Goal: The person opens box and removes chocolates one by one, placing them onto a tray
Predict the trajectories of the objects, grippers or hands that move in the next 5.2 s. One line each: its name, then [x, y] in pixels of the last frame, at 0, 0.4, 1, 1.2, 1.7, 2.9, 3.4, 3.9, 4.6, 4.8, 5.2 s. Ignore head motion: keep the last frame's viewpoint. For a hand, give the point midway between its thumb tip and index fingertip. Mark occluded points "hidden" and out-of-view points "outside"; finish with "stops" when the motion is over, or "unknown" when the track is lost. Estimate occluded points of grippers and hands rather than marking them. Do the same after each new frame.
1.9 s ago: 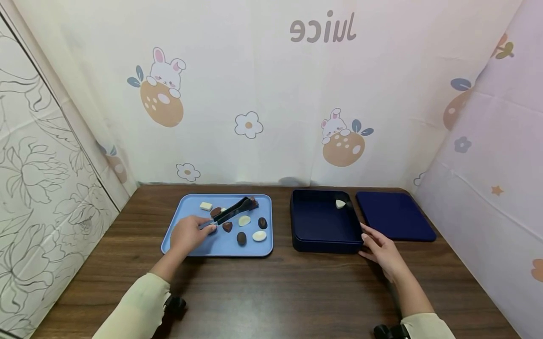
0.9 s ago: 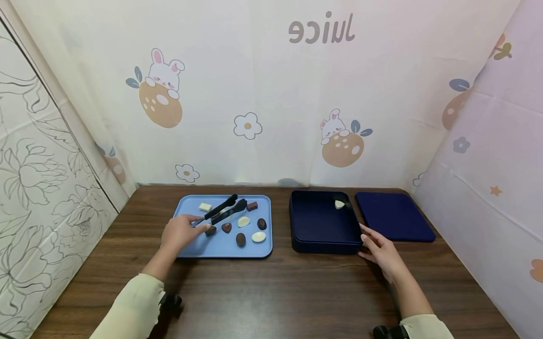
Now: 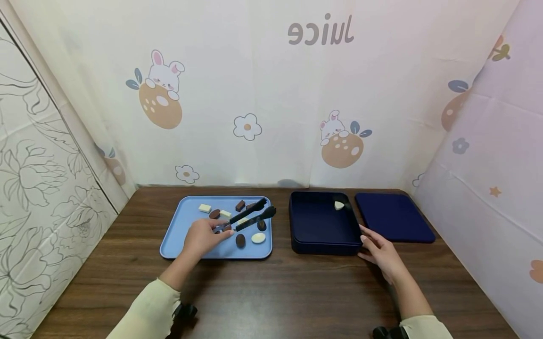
black tongs: [247, 217] [264, 218] [286, 217] [291, 216] [300, 213] [317, 205] [320, 205] [323, 205] stops
left hand: [238, 229] [255, 229] [277, 226] [283, 224] [292, 220] [314, 210] [317, 211] stops

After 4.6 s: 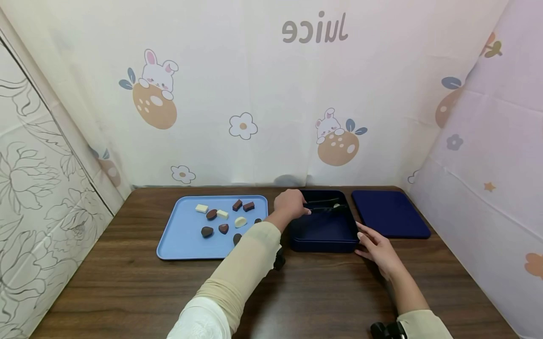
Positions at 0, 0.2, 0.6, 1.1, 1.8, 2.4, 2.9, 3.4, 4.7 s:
black tongs: [322, 205] [321, 205] [321, 205] [322, 205] [316, 203] [304, 206] [292, 209] [277, 210] [223, 229]
white heart-shaped chocolate: [337, 205] [337, 207] [336, 206] [337, 206] [333, 203] [323, 204] [316, 204] [303, 203] [250, 216]
left hand: [317, 210] [316, 209] [317, 209] [317, 209] [311, 208] [298, 211] [285, 214] [265, 217] [211, 241]

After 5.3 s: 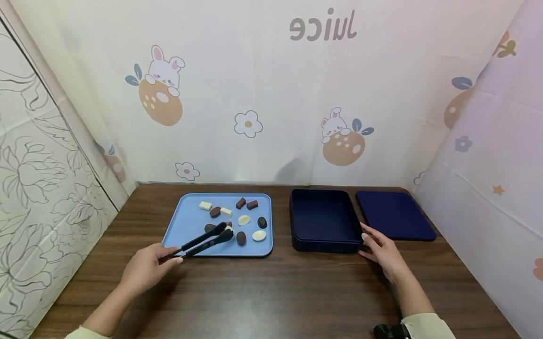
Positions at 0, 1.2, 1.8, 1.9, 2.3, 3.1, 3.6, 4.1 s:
black tongs: [201, 243] [200, 244] [190, 227] [185, 224] [168, 221] [153, 217] [152, 215] hidden
left hand: [188, 256] [187, 260] [180, 250] [176, 248] [160, 243] [144, 238] [145, 232] unknown

